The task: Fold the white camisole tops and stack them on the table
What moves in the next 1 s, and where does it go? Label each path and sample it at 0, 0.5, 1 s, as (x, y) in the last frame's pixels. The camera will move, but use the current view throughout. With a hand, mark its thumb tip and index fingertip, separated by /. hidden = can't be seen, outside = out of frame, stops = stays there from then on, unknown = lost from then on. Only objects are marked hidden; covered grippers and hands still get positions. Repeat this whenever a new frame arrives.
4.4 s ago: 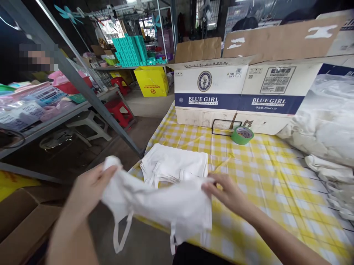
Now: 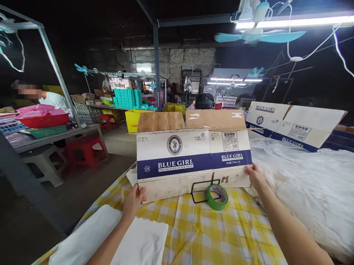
left hand: (146, 187)/(144, 190) (144, 197)/(144, 198) (143, 197)/(144, 194)

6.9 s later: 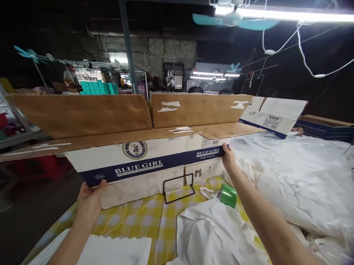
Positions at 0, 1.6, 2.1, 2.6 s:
Blue Girl cardboard box: (160, 151) hidden hidden (195, 143)
crumpled white scalloped camisoles: hidden hidden (57, 163) outside

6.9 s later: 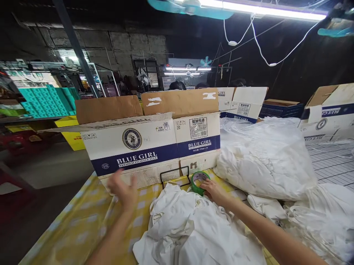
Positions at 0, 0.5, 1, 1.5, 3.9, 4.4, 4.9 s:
heap of white camisoles: (191, 234) (199, 241) (199, 245) stops
left hand: (136, 175)/(127, 171) (182, 217)/(176, 224) (193, 196)/(192, 195) (183, 206)/(185, 207) (163, 122)/(161, 128) (164, 125)/(161, 126) (166, 129)/(161, 126)

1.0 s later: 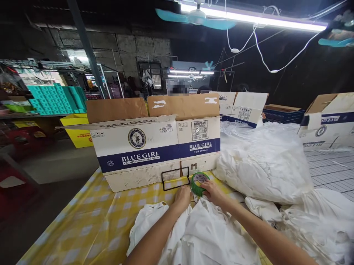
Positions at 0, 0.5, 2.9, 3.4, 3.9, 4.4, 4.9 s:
left hand: (192, 196)/(191, 195) (182, 205)/(184, 206) (166, 123)/(164, 129) (168, 126)/(164, 127) (169, 130)/(165, 127) (171, 132)/(164, 129) (168, 127)/(167, 119)
right hand: (205, 191)/(201, 191) (196, 188)/(193, 187) (188, 119)/(192, 121) (200, 119)/(199, 118) (196, 126)/(196, 124) stops

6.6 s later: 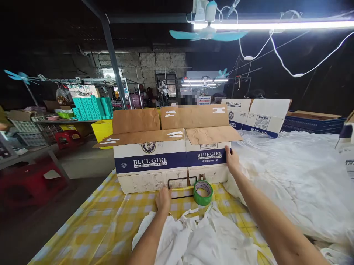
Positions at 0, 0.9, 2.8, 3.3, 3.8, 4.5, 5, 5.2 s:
Blue Girl cardboard box: (174, 149) (178, 147) (181, 146) (178, 147) (174, 149) (171, 149) (167, 149) (171, 150)
right hand: (227, 146)/(226, 153) (229, 147)/(227, 153) (235, 155)/(229, 163) (236, 151)/(234, 151) (219, 134)/(214, 133) (235, 148)/(225, 146) (215, 133)/(211, 119) (188, 120)/(183, 96)

